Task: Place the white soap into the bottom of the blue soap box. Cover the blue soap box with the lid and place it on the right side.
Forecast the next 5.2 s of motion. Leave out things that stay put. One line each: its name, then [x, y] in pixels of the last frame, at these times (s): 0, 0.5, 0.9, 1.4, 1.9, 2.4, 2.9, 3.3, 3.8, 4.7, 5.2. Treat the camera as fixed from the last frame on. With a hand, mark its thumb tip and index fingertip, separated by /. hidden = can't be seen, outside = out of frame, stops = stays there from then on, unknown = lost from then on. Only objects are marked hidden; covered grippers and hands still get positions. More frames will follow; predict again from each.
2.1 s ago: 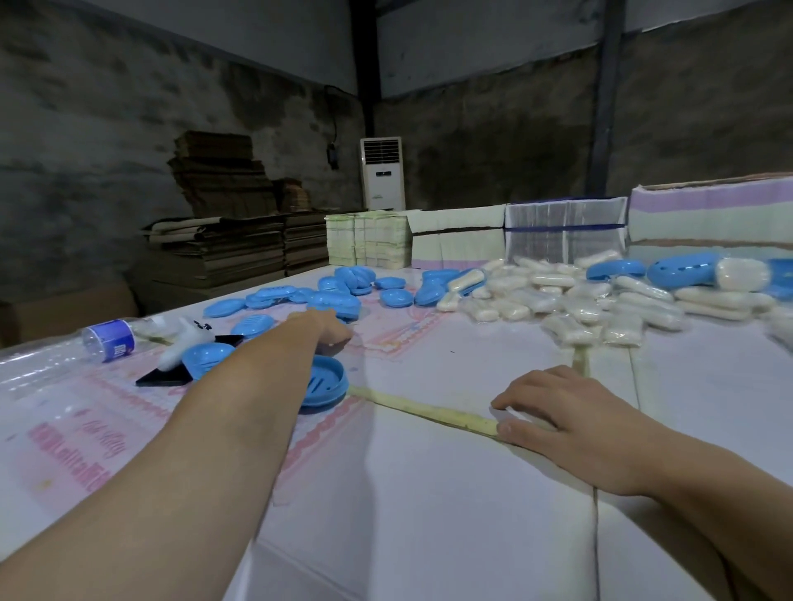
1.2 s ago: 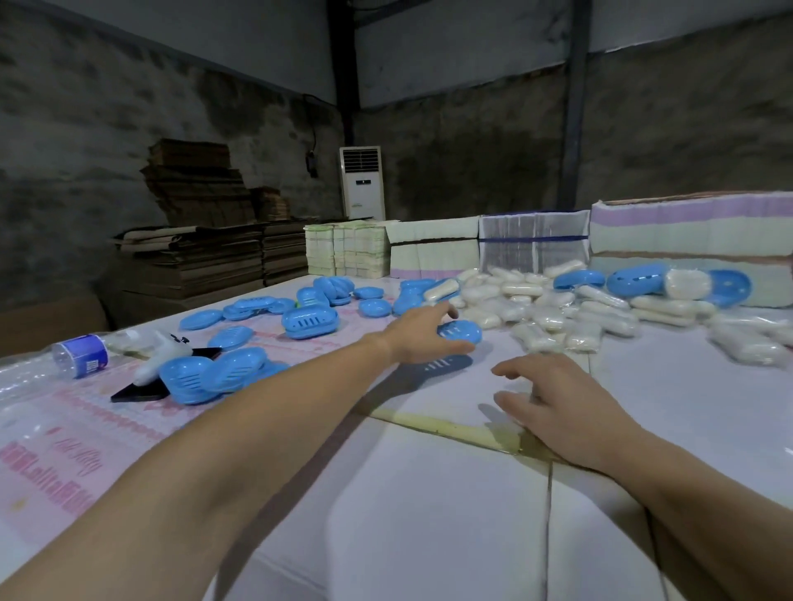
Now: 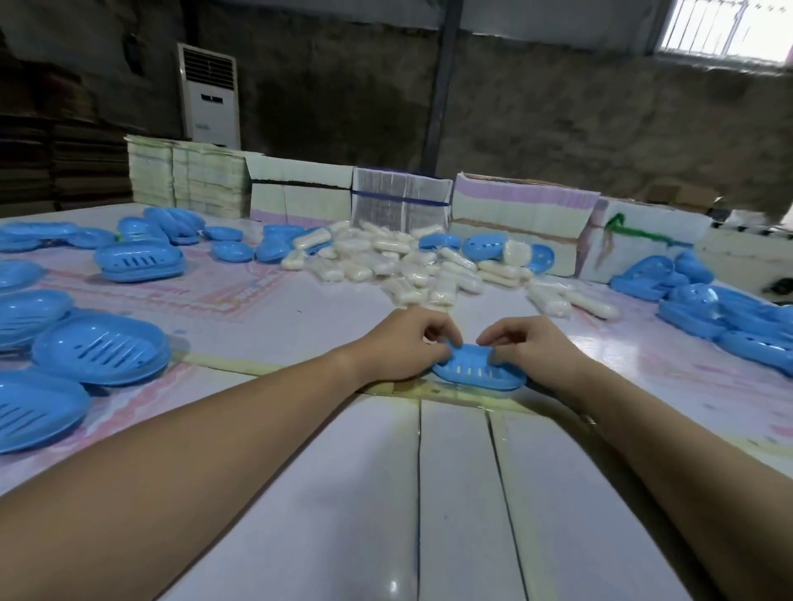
blue slotted soap box bottom: [478, 369] [473, 364] [473, 363] [483, 363] [488, 365] [494, 377] [496, 376] [500, 375] [502, 376] [508, 380] [514, 381]
wrapped white soap bar: [403, 291] [405, 292] [406, 292] [408, 292] [486, 326] [485, 354] [490, 355] [501, 354] [504, 360] [510, 365] [516, 366]
left hand: [447, 349]/[459, 344] [410, 295]/[406, 272] [417, 292]/[395, 275] [418, 295]/[395, 280] [475, 339]/[470, 300] [489, 376]/[486, 324] [482, 373]/[472, 327] [486, 366]/[475, 323] [473, 358]/[472, 349] [484, 365]/[476, 358] [481, 361]/[482, 346]
right hand: [493, 361]/[478, 349] [490, 356]/[477, 338] [488, 354]/[478, 341] [497, 354]/[481, 338] [532, 318]/[523, 290] [508, 374]/[495, 342] [517, 371]/[509, 344] [526, 368]/[530, 349] [540, 372]/[535, 359] [547, 344]/[545, 342] outside

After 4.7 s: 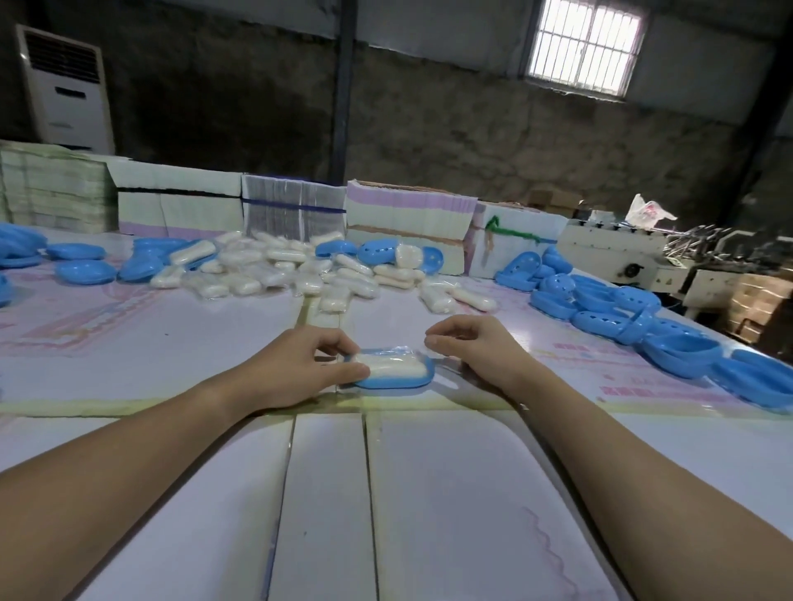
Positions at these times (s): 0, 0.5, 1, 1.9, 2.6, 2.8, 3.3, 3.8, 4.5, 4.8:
wrapped white soap bar: [390, 364] [394, 366] [390, 369] [387, 373] [386, 372] [384, 373] [387, 372] [387, 372] [379, 376] [379, 376]
blue lid with heart holes: hidden [682, 331] [681, 328] [406, 341] [402, 353] stops
left hand: [367, 368]/[361, 362] [360, 364]/[368, 349] [358, 373]/[361, 366] [373, 367]/[375, 363] [367, 366]/[364, 337] [368, 366]/[364, 342] [367, 364]/[367, 360] [370, 381]/[366, 357] [370, 384]/[376, 337] [370, 382]/[383, 330]
right hand: [425, 340]/[424, 339] [635, 365]/[646, 345] [651, 355]/[671, 343] [426, 324]/[412, 322] [412, 363]/[399, 336] [411, 365]/[399, 336] [411, 362]/[395, 335] [412, 360]/[399, 338] [409, 387]/[393, 342] [409, 374]/[393, 346]

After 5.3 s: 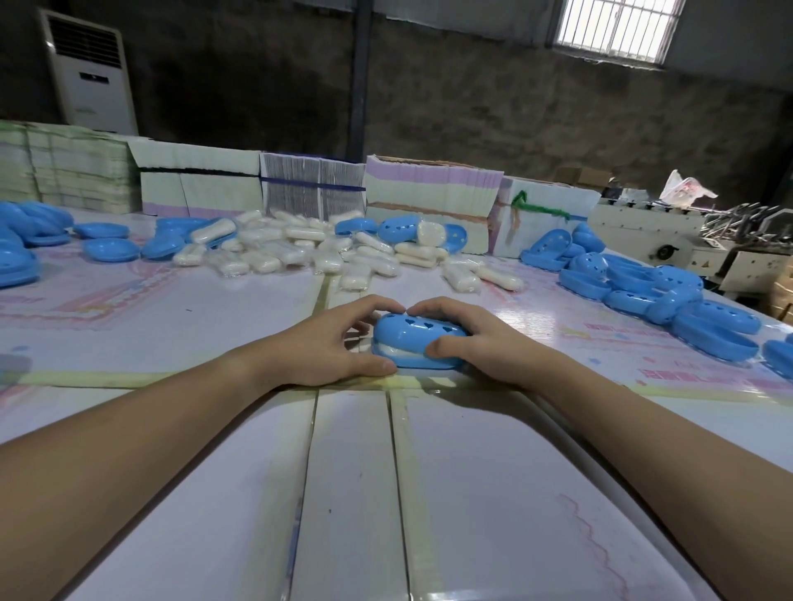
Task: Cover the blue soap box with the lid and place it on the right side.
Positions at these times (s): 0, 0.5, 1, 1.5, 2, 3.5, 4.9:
left hand: [395, 362]/[409, 310] [398, 362]/[412, 305] [395, 361]/[407, 310] [396, 358]/[408, 308] [394, 360]/[397, 312] [400, 342]/[410, 306] [429, 349]/[436, 310]
right hand: [423, 348]/[406, 316] [424, 347]/[410, 315] [419, 355]/[405, 316] [422, 353]/[409, 316] [415, 360]/[404, 317] [429, 367]/[408, 310] [425, 372]/[416, 311]

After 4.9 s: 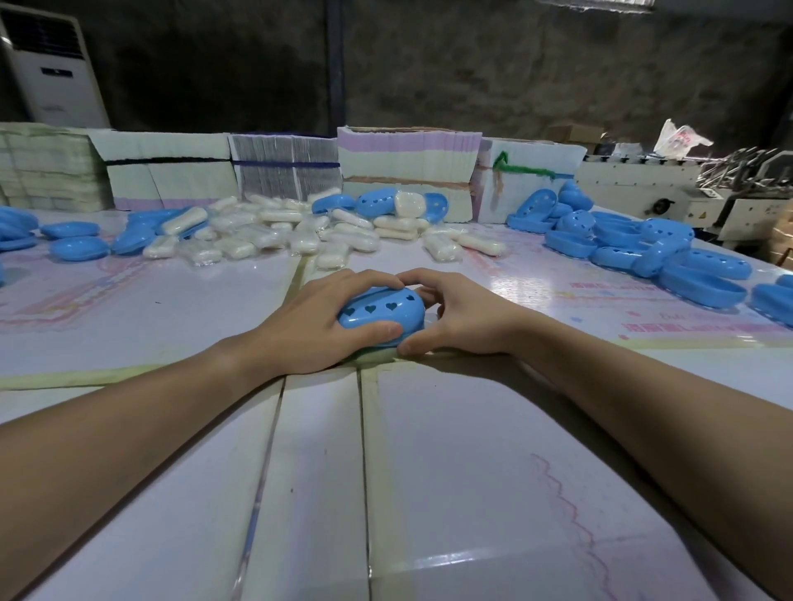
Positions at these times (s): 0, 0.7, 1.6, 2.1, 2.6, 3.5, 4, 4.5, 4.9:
blue slotted soap box bottom: [387, 342] hidden [390, 346] hidden hidden [418, 327] hidden hidden hidden
blue lid with heart holes: [383, 312] [391, 313] [385, 313] [382, 318] [385, 320] [416, 304] hidden hidden hidden
left hand: [397, 320]/[405, 280] [408, 327]/[414, 281] [376, 350]/[372, 274] [382, 349]/[380, 292] [374, 346]/[384, 291] [380, 330]/[384, 275] unknown
right hand: [399, 344]/[387, 283] [399, 352]/[379, 290] [374, 328]/[360, 286] [373, 332]/[355, 292] [383, 347]/[360, 296] [411, 301]/[405, 277] unknown

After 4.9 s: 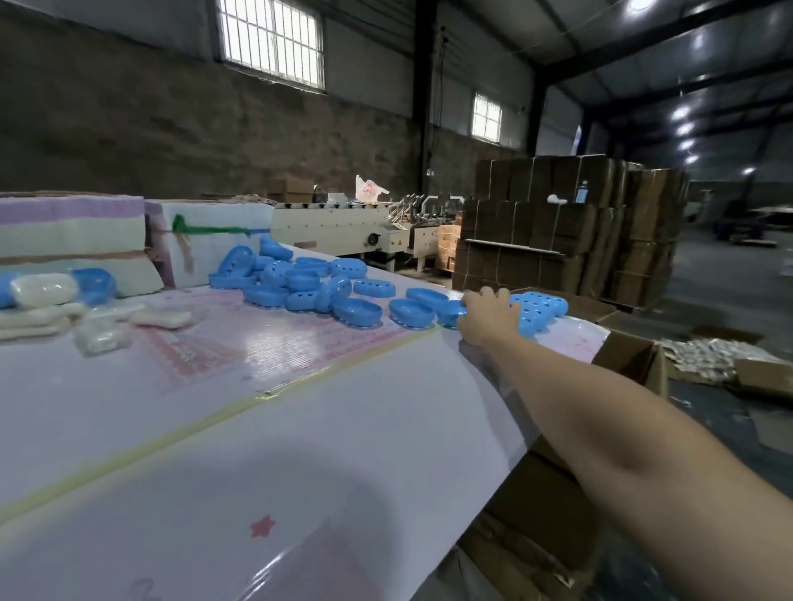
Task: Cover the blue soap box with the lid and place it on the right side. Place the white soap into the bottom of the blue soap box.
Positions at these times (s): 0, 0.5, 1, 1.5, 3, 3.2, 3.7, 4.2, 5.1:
wrapped white soap bar: [102, 333] [102, 333] [102, 333] [102, 333] [102, 333] [102, 333] [102, 333] [65, 347] outside

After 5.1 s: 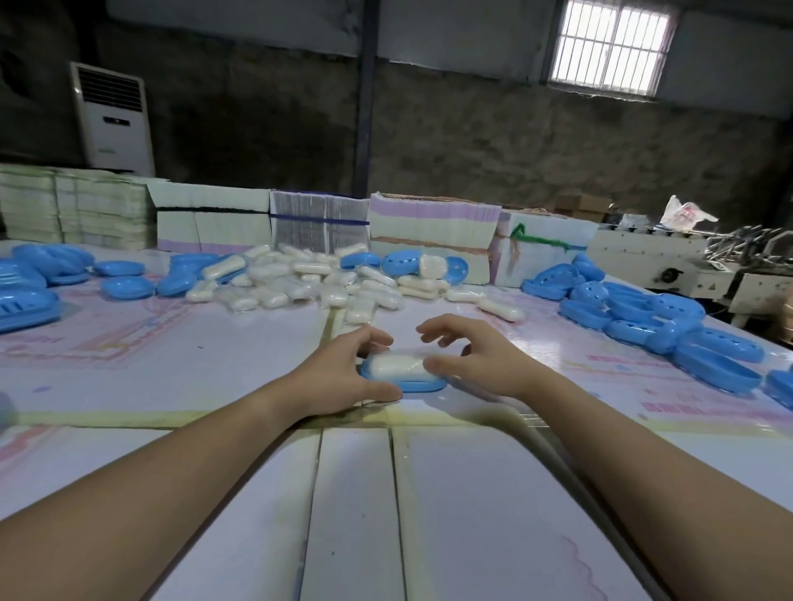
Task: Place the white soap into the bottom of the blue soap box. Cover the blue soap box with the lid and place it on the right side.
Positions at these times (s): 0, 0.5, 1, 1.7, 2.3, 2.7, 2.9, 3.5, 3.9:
blue slotted soap box bottom: [409, 383] [408, 382] [420, 393] [431, 391] [429, 391] [422, 393] [427, 396] [424, 397] hidden
wrapped white soap bar: [401, 367] [403, 367] [418, 377] [438, 374] [434, 376] [399, 377] [396, 378] hidden hidden
blue lid with heart holes: [667, 336] [667, 336] [667, 336] [675, 336] [491, 312] [441, 372] [439, 371] [425, 373] [420, 376]
left hand: [402, 394]/[394, 337] [400, 393]/[381, 359] [410, 402]/[396, 367] [420, 408]/[416, 366] [424, 406]/[405, 373] [422, 405]/[400, 372] [420, 403]/[402, 369] [418, 402]/[407, 347] [415, 401]/[415, 348]
right hand: [423, 359]/[414, 332] [432, 370]/[427, 359] [456, 342]/[451, 342] [674, 375]/[676, 367] [515, 294]/[502, 272] [437, 348]/[426, 342] [444, 385]/[424, 340] [427, 383]/[413, 348] [426, 384]/[412, 351]

